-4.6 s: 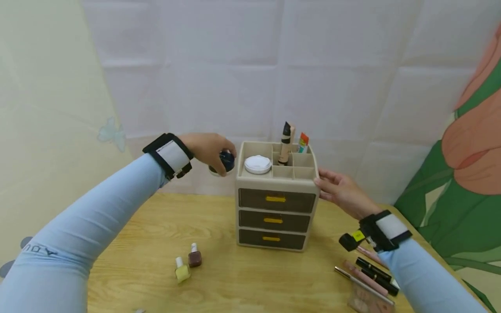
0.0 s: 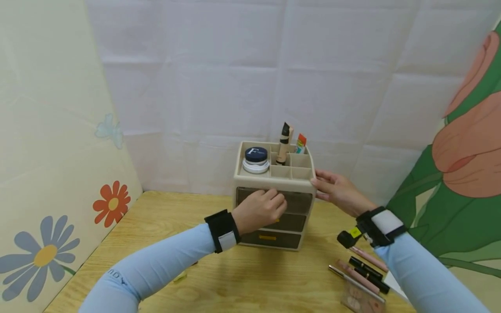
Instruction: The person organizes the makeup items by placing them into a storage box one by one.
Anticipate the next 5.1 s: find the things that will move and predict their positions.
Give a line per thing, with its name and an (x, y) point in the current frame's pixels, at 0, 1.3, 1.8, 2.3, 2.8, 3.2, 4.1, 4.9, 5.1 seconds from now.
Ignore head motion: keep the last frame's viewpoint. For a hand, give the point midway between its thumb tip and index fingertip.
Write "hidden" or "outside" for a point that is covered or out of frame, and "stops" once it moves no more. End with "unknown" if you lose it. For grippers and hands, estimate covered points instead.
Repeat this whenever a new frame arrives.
smoky translucent drawer with yellow handle: (274, 201) (276, 220) (278, 229) stops
left hand: (293, 201) (297, 229) (298, 241) (299, 247) (265, 222) (228, 219) (204, 258) stops

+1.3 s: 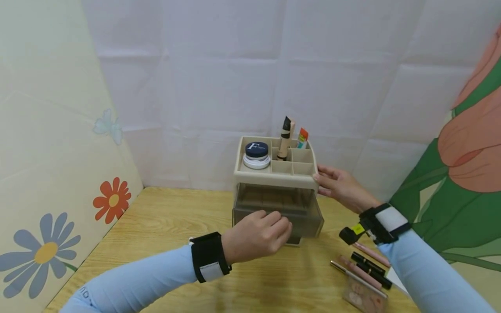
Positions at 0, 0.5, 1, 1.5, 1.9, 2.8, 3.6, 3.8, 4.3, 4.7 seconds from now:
maroon nail polish bottle: (193, 249) (193, 249) (193, 249) (193, 249) (193, 249) (193, 248) (197, 251) (196, 248) (199, 213) (230, 181)
left hand: (298, 227) (300, 239) (300, 244) (265, 220) (228, 216) (205, 255) (205, 256) (205, 253) (211, 222) (243, 195)

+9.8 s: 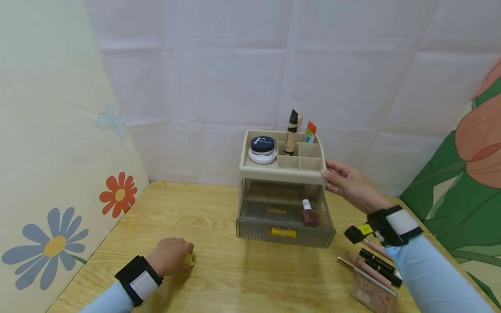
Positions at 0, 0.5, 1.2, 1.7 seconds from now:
yellow nail polish bottle: (189, 260) (189, 262) (198, 215) (235, 185)
left hand: (198, 264) (198, 263) (210, 218) (248, 192)

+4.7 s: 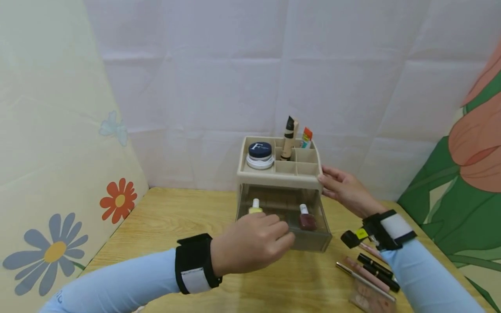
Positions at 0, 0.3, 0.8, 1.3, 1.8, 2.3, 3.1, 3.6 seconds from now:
smoky translucent drawer with yellow handle: (282, 224) (282, 225) (282, 225) (282, 217) (281, 206) (279, 198) stops
left hand: (299, 241) (301, 244) (300, 239) (299, 223) (297, 206) (294, 195) (290, 190) (251, 158)

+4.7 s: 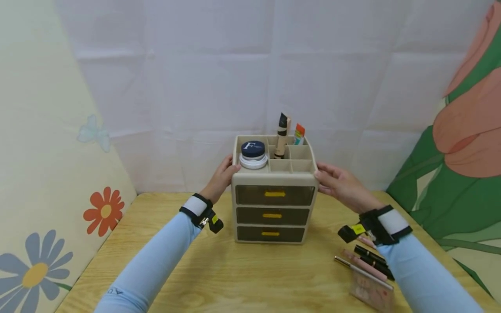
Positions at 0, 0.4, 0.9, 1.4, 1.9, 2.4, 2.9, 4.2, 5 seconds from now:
smoky translucent drawer with yellow handle: (272, 217) (272, 217) (272, 217) (271, 216) (272, 216) (274, 224) (275, 233) (277, 245) (277, 245)
right hand: (325, 166) (325, 166) (311, 186) (287, 220) (290, 217) (291, 226) (292, 242) (292, 265) (327, 236)

